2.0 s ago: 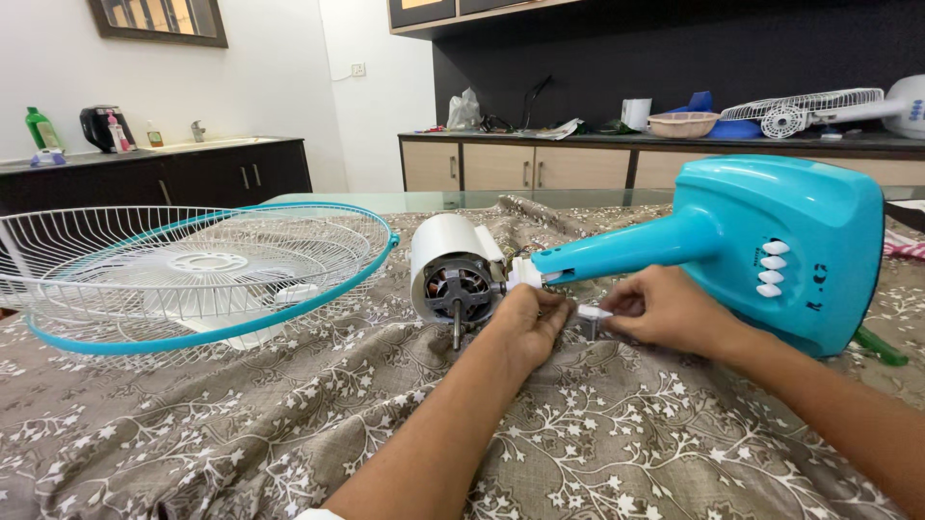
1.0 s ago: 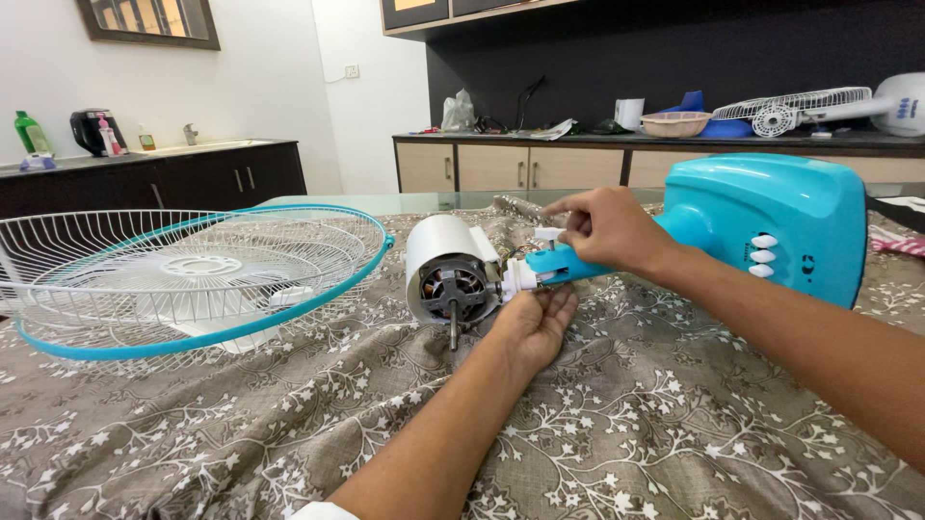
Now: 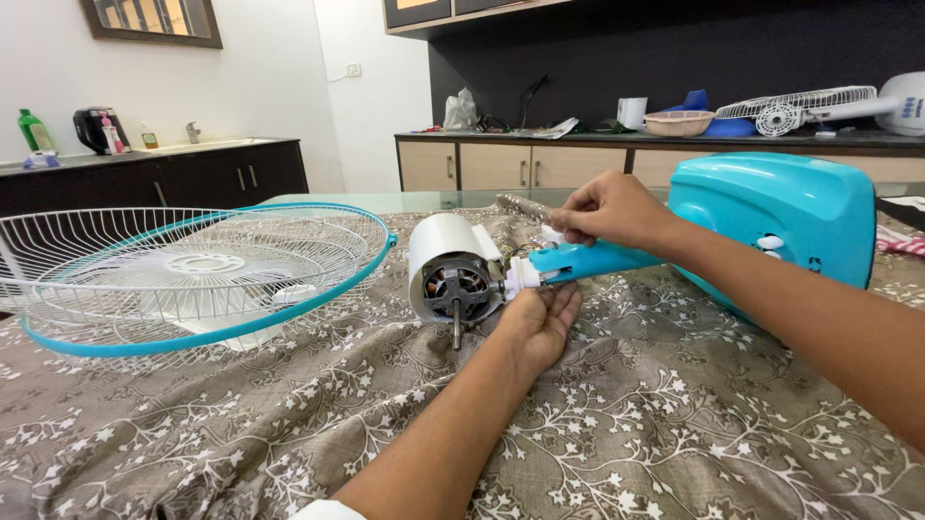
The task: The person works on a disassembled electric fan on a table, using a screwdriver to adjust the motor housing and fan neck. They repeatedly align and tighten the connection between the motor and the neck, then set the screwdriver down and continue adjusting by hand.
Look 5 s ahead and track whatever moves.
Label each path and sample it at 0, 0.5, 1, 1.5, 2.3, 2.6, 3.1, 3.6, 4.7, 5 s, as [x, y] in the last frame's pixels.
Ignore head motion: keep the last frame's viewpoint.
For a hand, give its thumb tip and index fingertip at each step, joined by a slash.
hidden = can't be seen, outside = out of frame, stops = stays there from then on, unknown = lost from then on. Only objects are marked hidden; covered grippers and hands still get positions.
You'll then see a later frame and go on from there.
green screwdriver: [875, 340] [875, 340] [875, 340] [875, 340] [875, 340] [875, 340] [875, 340] [875, 340] [835, 135] [588, 170]
left hand: [548, 290]/[555, 274] [549, 284]/[559, 276] [560, 297]/[563, 279] [554, 291]/[563, 279] [562, 275]/[567, 264] [560, 272]/[561, 261] [557, 280]/[558, 267] [555, 287]/[553, 268] [546, 284]/[552, 276] [543, 282]/[554, 274]
right hand: [554, 219]/[563, 225] [597, 218]/[555, 205] [611, 236]/[569, 195] [578, 245]/[572, 200] [584, 260]/[588, 235] [583, 260]/[588, 234] [617, 228]/[622, 195] [868, 287]/[886, 277] [862, 69]/[845, 75] [598, 136]/[586, 132]

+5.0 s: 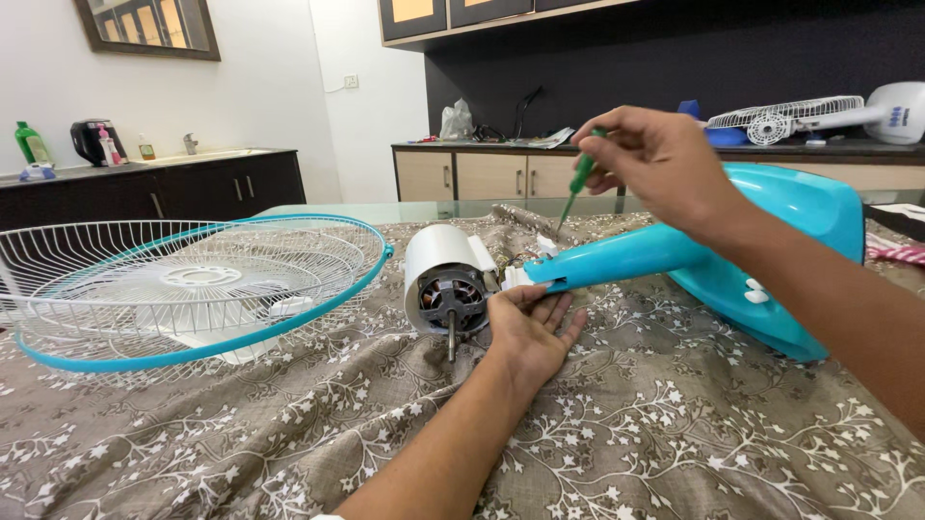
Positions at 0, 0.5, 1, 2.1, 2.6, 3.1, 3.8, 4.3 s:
green screwdriver: [581, 176] [543, 206] [540, 207] [538, 207] [540, 207] [544, 212] [536, 218] [529, 218]
right hand: [590, 145]/[578, 140] [537, 178]/[534, 172] [537, 181]/[530, 171] [537, 182]/[525, 158] [536, 192]/[538, 163] [542, 202]/[542, 173] [532, 203]/[523, 176] [523, 206]/[513, 182]

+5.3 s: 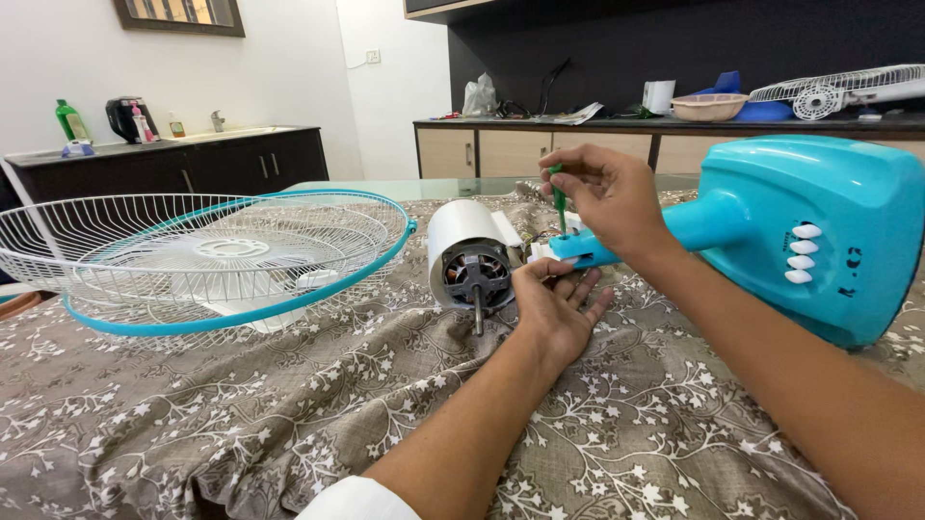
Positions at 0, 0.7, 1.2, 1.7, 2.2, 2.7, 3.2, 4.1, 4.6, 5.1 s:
green screwdriver: [559, 199] [558, 200] [576, 194] [562, 200] [569, 193] [561, 196] [565, 187] [581, 189] [568, 192] [577, 189]
right hand: [552, 183]/[543, 161] [551, 183]/[539, 162] [563, 180]/[575, 157] [555, 184]/[549, 163] [573, 181]/[566, 150] [544, 185]/[554, 162] [572, 178]/[556, 156] [571, 177]/[572, 152] [550, 178]/[554, 166] [577, 175]/[564, 144]

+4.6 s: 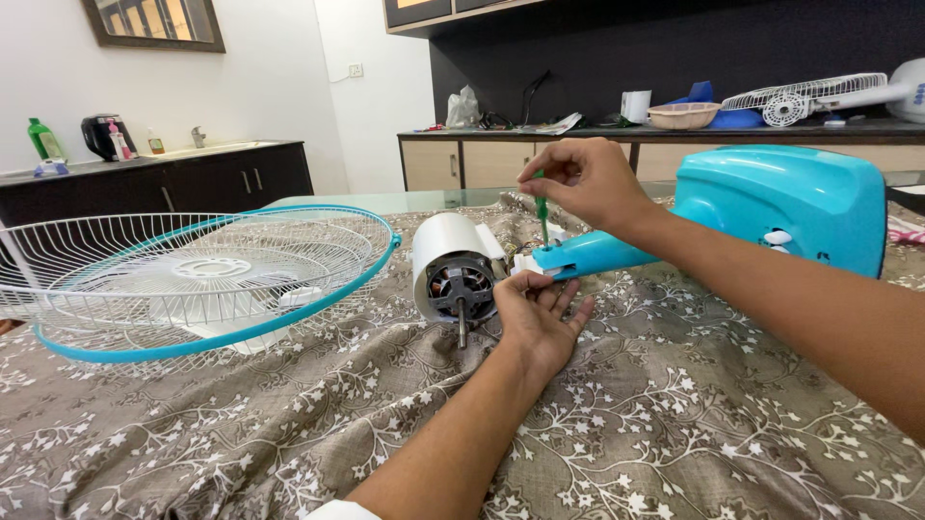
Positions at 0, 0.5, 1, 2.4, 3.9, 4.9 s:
green screwdriver: [542, 204] [550, 200] [551, 201] [532, 207] [632, 338] [632, 338]
left hand: [542, 278]/[550, 271] [541, 277]/[549, 273] [540, 277]/[549, 272] [541, 275]/[549, 270] [601, 276]/[585, 285] [559, 261]/[561, 229]
right hand: [525, 190]/[528, 178] [550, 186]/[537, 157] [550, 175]/[543, 162] [524, 192]/[518, 168] [577, 236]/[565, 219] [586, 243]/[566, 215]

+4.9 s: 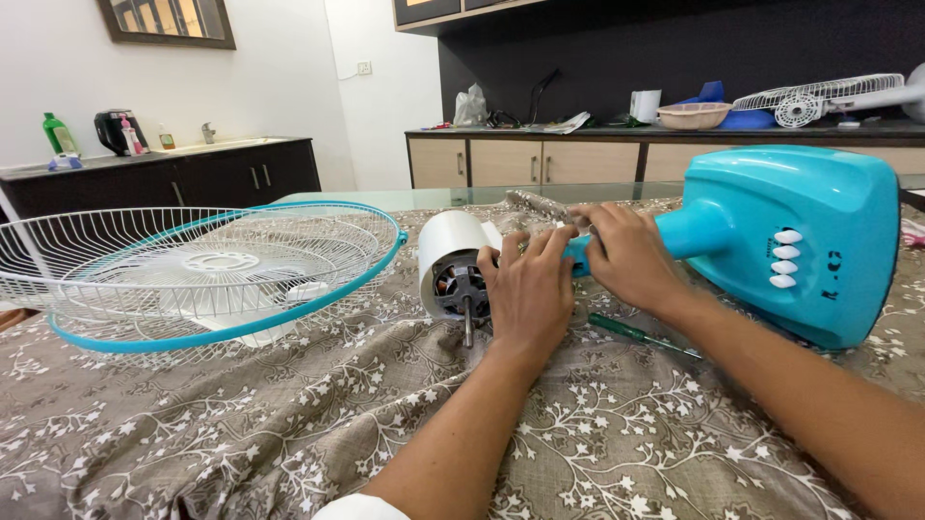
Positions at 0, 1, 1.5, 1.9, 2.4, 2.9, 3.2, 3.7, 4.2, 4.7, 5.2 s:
left hand: [565, 258]/[568, 226] [553, 266]/[571, 217] [558, 266]/[546, 233] [556, 267]/[559, 229] [557, 266]/[548, 227] [558, 270]/[549, 232] [557, 271]/[547, 230] [556, 277]/[555, 238] [556, 274]/[546, 231] [556, 273]/[549, 235] [556, 276]/[557, 241]
right hand: [592, 240]/[573, 212] [579, 253]/[563, 218] [580, 256]/[570, 241] [572, 260]/[563, 210] [575, 259]/[574, 236] [572, 260]/[574, 226] [579, 260]/[574, 235] [570, 256]/[567, 225] [574, 256]/[574, 224] [572, 257]/[577, 236] [572, 259]/[565, 220]

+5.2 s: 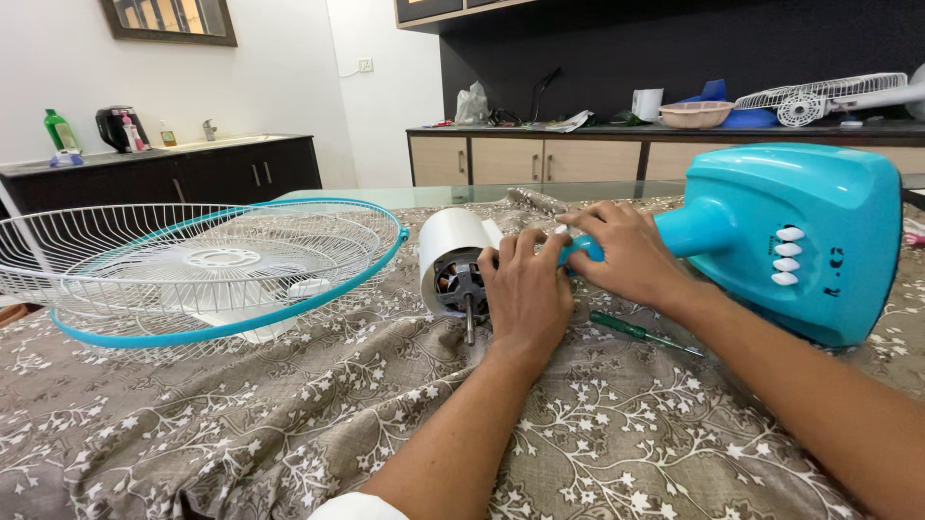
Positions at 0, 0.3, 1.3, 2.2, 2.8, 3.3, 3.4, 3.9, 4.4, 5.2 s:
left hand: [560, 274]/[562, 239] [562, 274]/[552, 242] [561, 275]/[552, 233] [562, 277]/[551, 231] [557, 286]/[555, 240] [558, 284]/[553, 224] [556, 288]/[558, 231] [559, 299]/[552, 228] [555, 286]/[563, 234] [556, 286]/[557, 236]
right hand: [576, 258]/[570, 218] [577, 256]/[585, 229] [574, 265]/[579, 239] [574, 263]/[582, 234] [573, 262]/[578, 227] [573, 263]/[574, 218] [571, 263]/[567, 215] [579, 264]/[582, 235] [575, 264]/[565, 216] [572, 266]/[575, 218]

